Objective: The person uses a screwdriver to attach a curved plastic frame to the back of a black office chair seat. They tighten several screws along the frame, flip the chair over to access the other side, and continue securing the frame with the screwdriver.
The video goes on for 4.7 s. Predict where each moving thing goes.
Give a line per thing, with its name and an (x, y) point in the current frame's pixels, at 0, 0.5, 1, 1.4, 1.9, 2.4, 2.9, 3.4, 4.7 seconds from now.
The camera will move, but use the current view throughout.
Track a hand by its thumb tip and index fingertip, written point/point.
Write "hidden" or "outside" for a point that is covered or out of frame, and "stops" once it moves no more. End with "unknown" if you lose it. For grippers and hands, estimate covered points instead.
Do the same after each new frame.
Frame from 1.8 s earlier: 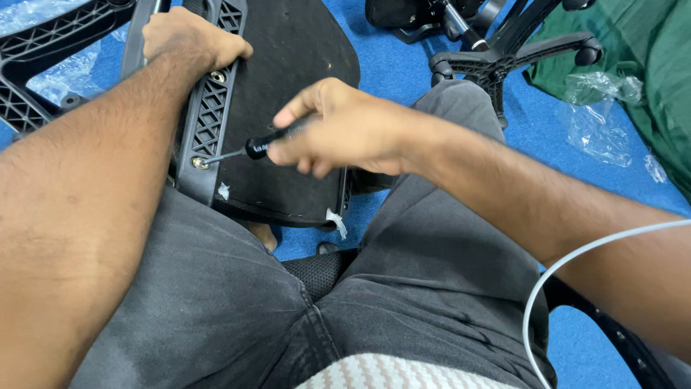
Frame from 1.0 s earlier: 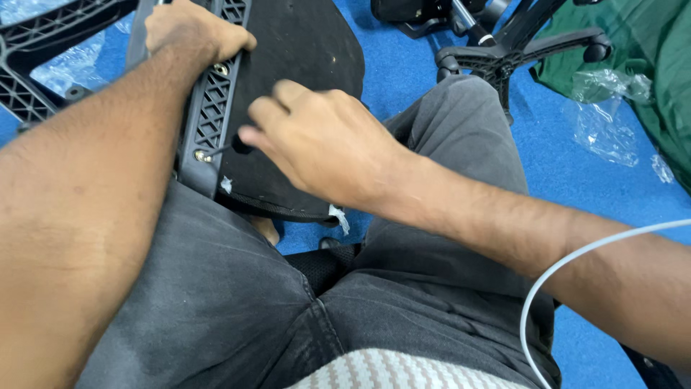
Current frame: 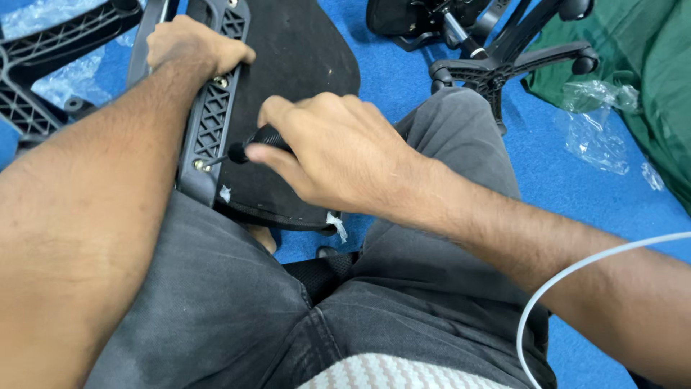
black-handled screwdriver: (248, 148) (259, 144) (285, 155) (343, 126) (331, 128) (338, 131) (323, 139) (323, 156) (305, 159)
black chair seat with curved plastic frame: (268, 89) (272, 90) (285, 96) (300, 92) (304, 88) (300, 89) (296, 99) (290, 96) (294, 91)
left hand: (249, 60)/(187, 46) (241, 122)/(199, 93) (269, 104)/(221, 88) (292, 98)/(229, 70) (299, 88)/(245, 44) (295, 90)/(254, 71) (294, 93)/(239, 83) (287, 99)/(236, 84) (286, 95)/(242, 67)
right hand: (254, 148)/(274, 130) (285, 158)/(278, 118) (315, 183)/(295, 156) (364, 139)/(359, 115) (355, 146)/(351, 121) (359, 145)/(354, 122) (344, 158)/(331, 133) (337, 167)/(339, 157) (309, 164)/(316, 170)

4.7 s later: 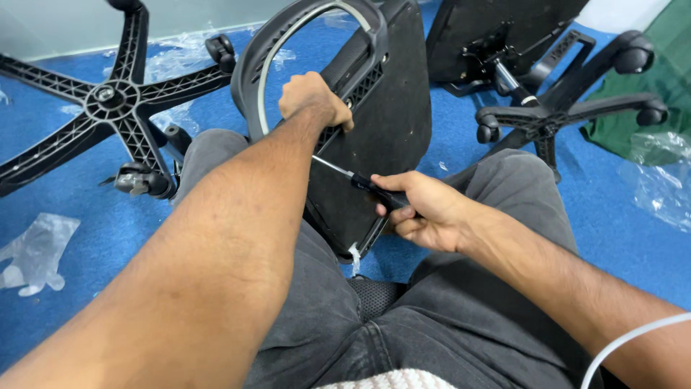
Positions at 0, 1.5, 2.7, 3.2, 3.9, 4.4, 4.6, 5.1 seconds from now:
black-handled screwdriver: (367, 186) (360, 177) (364, 188) (354, 182) (360, 176) (370, 171) (365, 177) (363, 181)
left hand: (350, 128)/(314, 102) (344, 129)/(300, 101) (345, 128)/(297, 100) (346, 131)/(298, 102) (337, 138)/(294, 105) (339, 136)/(300, 112) (338, 140)/(297, 113) (338, 139)/(294, 112)
right hand: (371, 190)/(376, 196) (361, 182)/(372, 176) (365, 196)/(368, 196) (362, 196)/(368, 190) (363, 190)/(376, 183) (377, 178)/(386, 174) (369, 186)/(378, 182) (365, 197)/(374, 188)

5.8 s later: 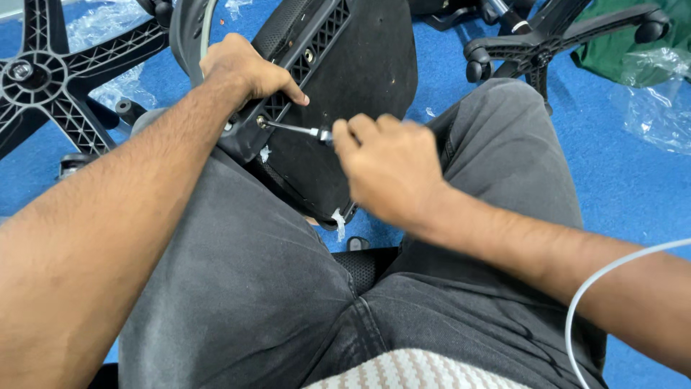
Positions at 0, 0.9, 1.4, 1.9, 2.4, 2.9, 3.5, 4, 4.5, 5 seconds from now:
black-handled screwdriver: (327, 136) (321, 152) (324, 136) (321, 140) (319, 143) (324, 144) (314, 166) (311, 135) (319, 159) (319, 144)
right hand: (335, 156)/(343, 145) (326, 166)/(331, 157) (340, 152)/(344, 138) unknown

